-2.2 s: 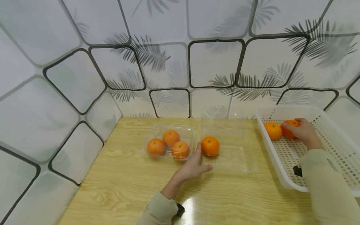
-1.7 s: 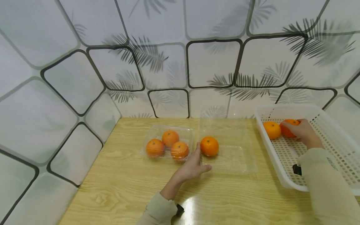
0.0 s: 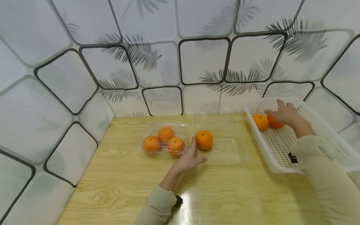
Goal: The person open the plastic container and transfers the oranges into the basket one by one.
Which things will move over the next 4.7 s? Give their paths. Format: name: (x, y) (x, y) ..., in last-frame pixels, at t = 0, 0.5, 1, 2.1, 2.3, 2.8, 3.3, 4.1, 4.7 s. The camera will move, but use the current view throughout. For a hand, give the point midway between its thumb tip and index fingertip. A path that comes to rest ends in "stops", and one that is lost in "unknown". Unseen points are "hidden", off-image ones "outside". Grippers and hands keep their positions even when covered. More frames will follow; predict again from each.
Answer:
right hand: (272, 104) (262, 105) (250, 112) (226, 134) (222, 136) (218, 140) (215, 142) (212, 142) (211, 144)

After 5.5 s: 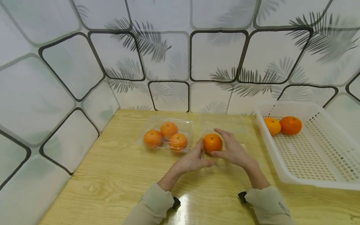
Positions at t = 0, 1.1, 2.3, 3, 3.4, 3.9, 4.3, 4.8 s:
orange tangerine: (213, 144) (214, 146) (219, 150) (222, 148) (231, 141) (267, 122) (288, 112) (300, 105)
right hand: (212, 141) (210, 148) (214, 149) (217, 146) (228, 138) (261, 121) (282, 109) (294, 102)

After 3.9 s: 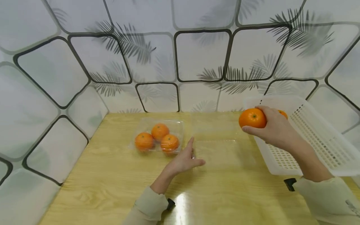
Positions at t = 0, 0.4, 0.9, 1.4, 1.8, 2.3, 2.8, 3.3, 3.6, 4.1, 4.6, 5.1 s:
orange tangerine: (253, 120) (272, 108) (283, 101) (273, 112) (268, 122) (267, 128) stops
right hand: (248, 118) (267, 106) (279, 98) (272, 109) (266, 121) (265, 127) (264, 128) (264, 128) (265, 128) (264, 127) (266, 124) (268, 124)

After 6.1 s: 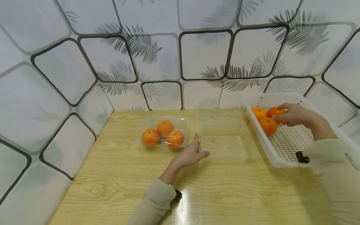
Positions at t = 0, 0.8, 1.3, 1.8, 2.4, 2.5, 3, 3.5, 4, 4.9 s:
left hand: (203, 141) (203, 141) (202, 141) (202, 141) (203, 141) (202, 141) (203, 141) (200, 144) (154, 126) (148, 134)
right hand: (274, 114) (261, 110) (241, 123) (233, 132) (233, 139) (232, 140) (231, 142) (224, 136) (187, 138) (175, 137)

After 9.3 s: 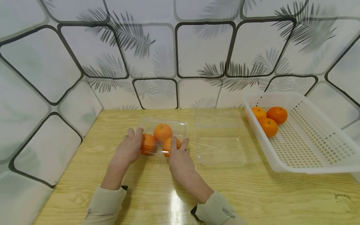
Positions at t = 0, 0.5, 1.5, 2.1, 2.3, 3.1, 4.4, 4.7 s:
right hand: (171, 147) (171, 147) (174, 145) (175, 145) (176, 146) (175, 146) (179, 135) (182, 129)

